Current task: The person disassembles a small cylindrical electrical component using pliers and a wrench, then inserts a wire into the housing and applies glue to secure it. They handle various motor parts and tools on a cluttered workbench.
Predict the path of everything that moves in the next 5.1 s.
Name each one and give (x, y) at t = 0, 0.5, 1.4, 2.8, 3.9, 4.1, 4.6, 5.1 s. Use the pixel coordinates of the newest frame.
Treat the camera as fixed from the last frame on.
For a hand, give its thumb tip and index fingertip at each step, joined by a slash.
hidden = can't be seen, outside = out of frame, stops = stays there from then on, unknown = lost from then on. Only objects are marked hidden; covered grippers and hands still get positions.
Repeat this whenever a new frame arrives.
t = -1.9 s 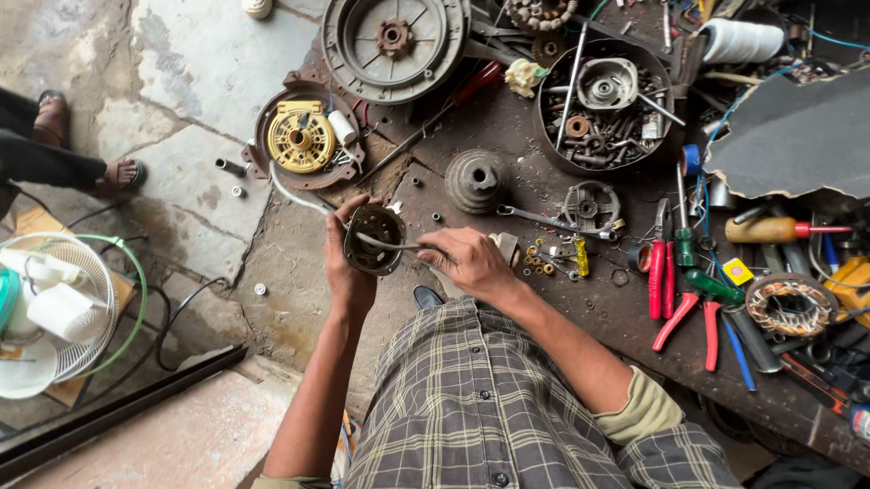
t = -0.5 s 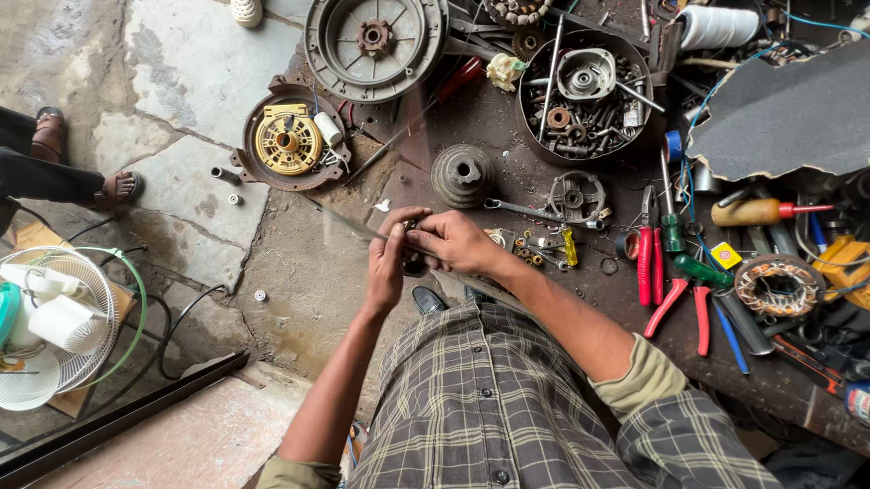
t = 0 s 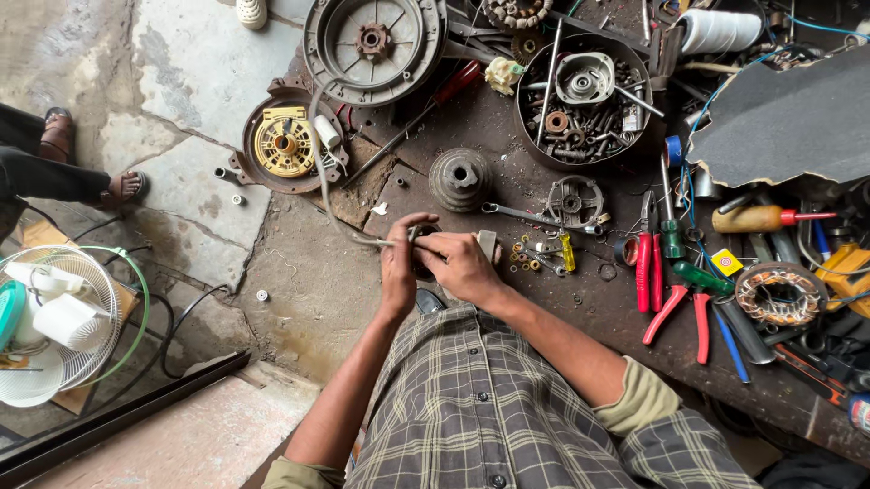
small round metal motor end cover: (417, 251) (416, 249) (427, 255) (437, 263) (438, 266) (432, 266) (427, 274) (421, 291)
grey power cable: (325, 190) (321, 202) (319, 226) (318, 243) (304, 262) (302, 258) (313, 240) (311, 249)
left hand: (394, 227)/(420, 214) (379, 229)/(413, 215) (401, 236)/(427, 223) (407, 260)/(434, 232) (417, 271)/(430, 237) (405, 267)/(424, 237) (375, 275)/(408, 245) (369, 297)/(402, 263)
right hand: (416, 251)/(412, 240) (437, 275)/(433, 253) (440, 271)/(436, 251) (437, 274)/(434, 256) (439, 282)/(431, 272) (435, 281)/(429, 267) (424, 283)/(418, 266) (420, 303)/(412, 290)

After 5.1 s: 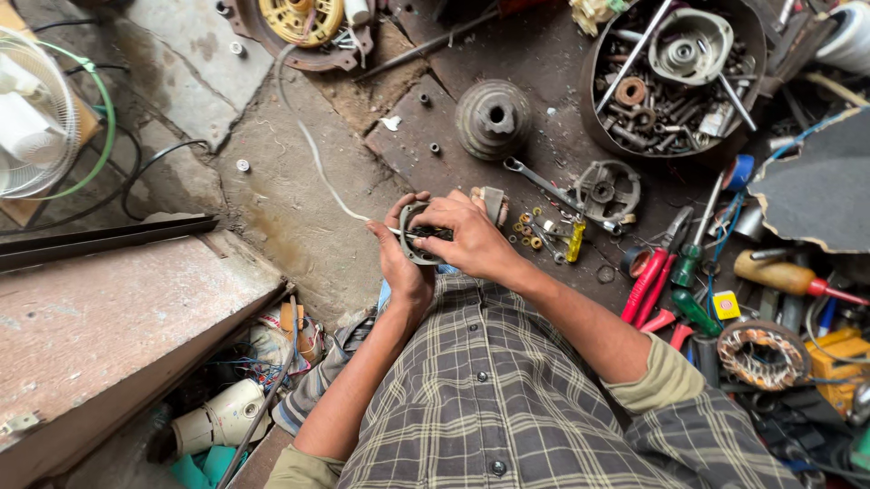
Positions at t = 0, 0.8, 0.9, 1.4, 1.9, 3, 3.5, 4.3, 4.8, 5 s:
grey power cable: (314, 152) (302, 171) (303, 159) (295, 159) (307, 157) (315, 146) (322, 144) (337, 135) (343, 129) (345, 130)
left hand: (365, 224)/(410, 196) (375, 219)/(426, 195) (378, 218)/(428, 195) (368, 217)/(419, 195) (372, 220)/(420, 199) (367, 212)/(416, 193) (393, 221)/(425, 197) (380, 207)/(426, 194) (379, 201)/(431, 195) (379, 203)/(432, 196)
right hand: (418, 248)/(413, 231) (422, 240)/(426, 220) (424, 237)/(431, 216) (419, 239)/(426, 226) (415, 242)/(421, 231) (417, 238)/(416, 220) (419, 237)/(417, 221) (420, 242)/(421, 232) (425, 250)/(419, 238) (419, 245)/(419, 230)

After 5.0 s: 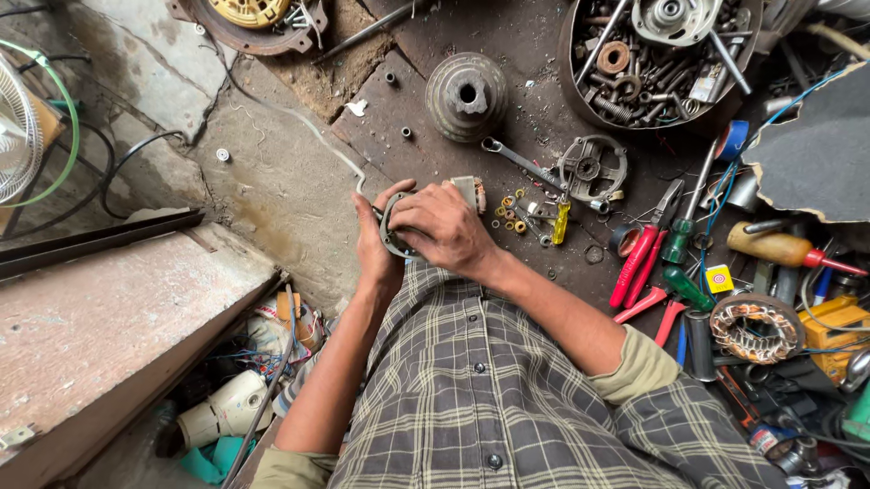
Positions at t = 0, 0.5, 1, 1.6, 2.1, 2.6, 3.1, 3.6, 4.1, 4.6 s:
grey power cable: (304, 121) (293, 119) (291, 118) (298, 113) (294, 112) (299, 109) (297, 111) (293, 115) (282, 122) (285, 121)
right hand: (397, 240)/(395, 224) (397, 244)/(395, 225) (393, 227)/(404, 215) (397, 220)/(402, 207) (396, 221)/(404, 210) (392, 228)/(398, 212) (391, 224)/(395, 211) (392, 225)/(395, 213) (392, 220)/(399, 213) (392, 219)/(398, 206)

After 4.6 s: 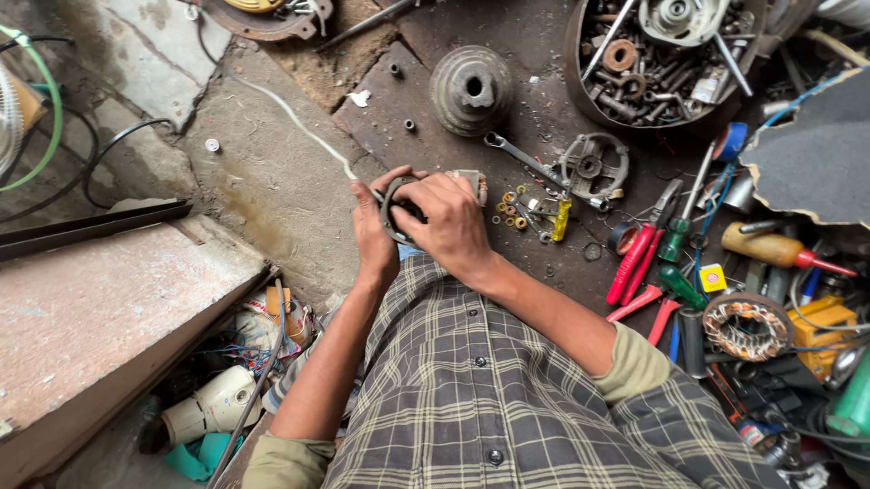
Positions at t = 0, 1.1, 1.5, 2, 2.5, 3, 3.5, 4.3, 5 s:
grey power cable: (285, 109) (303, 92) (304, 94) (299, 95) (295, 98) (289, 102) (279, 111) (290, 106) (290, 110)
left hand: (353, 184)/(409, 173) (352, 185)/(404, 173) (352, 183)/(400, 174) (355, 180)/(403, 173) (349, 181)/(396, 172) (351, 190)/(401, 173) (352, 195)/(393, 167) (355, 170)/(404, 161) (438, 228)/(410, 158)

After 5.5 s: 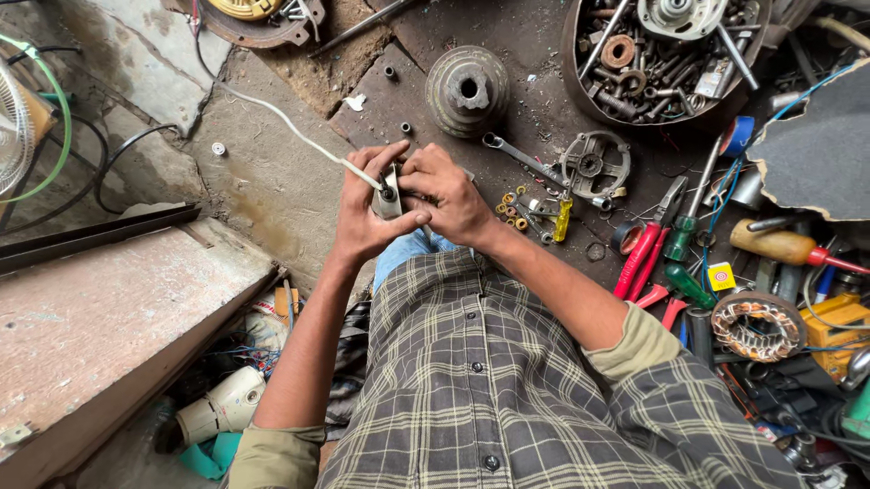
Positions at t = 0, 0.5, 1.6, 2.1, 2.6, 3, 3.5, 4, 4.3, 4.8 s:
small round metal motor end cover: (391, 193) (395, 192) (396, 190) (394, 181) (401, 202) (405, 200) (409, 200) stops
grey power cable: (279, 113) (288, 96) (281, 90) (276, 96) (289, 87) (289, 88) (290, 90) (292, 87) (294, 87) (283, 91)
left hand: (430, 219)/(403, 147) (403, 202)/(391, 147) (366, 154)/(405, 146) (362, 129)/(409, 145) (391, 137)/(420, 166) (396, 136)/(425, 164) (394, 135)/(430, 163) (391, 134)/(428, 161) (391, 134)/(429, 162) (387, 127)/(430, 158)
right hand: (402, 202)/(399, 187) (397, 204)/(395, 185) (421, 185)/(420, 176) (409, 178)/(408, 167) (410, 186)/(410, 175) (410, 187)/(410, 175) (406, 179)/(411, 171) (410, 192)/(406, 180) (408, 184)/(414, 180) (416, 189)/(410, 176)

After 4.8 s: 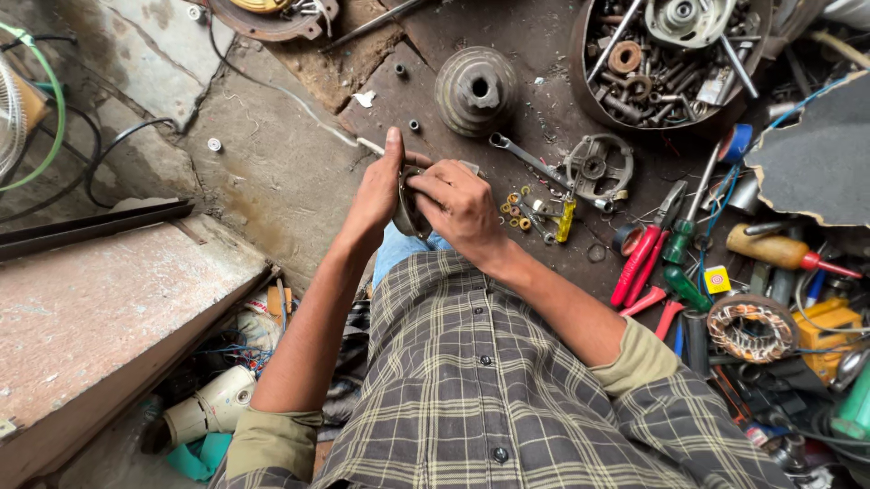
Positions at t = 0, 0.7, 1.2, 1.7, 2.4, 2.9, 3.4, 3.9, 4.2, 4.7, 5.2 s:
small round metal motor end cover: (411, 204) (418, 197) (417, 194) (407, 188) (410, 207) (366, 201) (334, 220) (321, 224) (332, 217) (307, 254) (335, 249)
grey power cable: (288, 95) (293, 101) (292, 99) (280, 90) (265, 101) (241, 125) (206, 118) (179, 105) (181, 111) (175, 132) (241, 120)
small square stator with copper windings and leads: (469, 170) (469, 170) (469, 170) (469, 170) (441, 254) (353, 256) (191, 276) (136, 285) (193, 287) (51, 405) (132, 387)
left hand: (391, 135)/(430, 168) (398, 162)/(420, 160) (407, 163)/(423, 159) (400, 163)/(413, 154) (390, 205)/(409, 179) (364, 209)/(381, 185) (310, 195)/(358, 154) (297, 204)/(345, 175) (325, 204)/(338, 183) (310, 216)/(310, 199) (320, 217)/(344, 199)
right hand: (418, 197)/(414, 183) (421, 184)/(430, 179) (423, 182)/(429, 177) (435, 227)/(436, 155) (473, 219)/(446, 198) (421, 239)/(407, 191) (328, 266)/(338, 225) (338, 264)/(360, 224) (378, 254)/(384, 210) (325, 291)/(337, 238) (323, 275)/(339, 239)

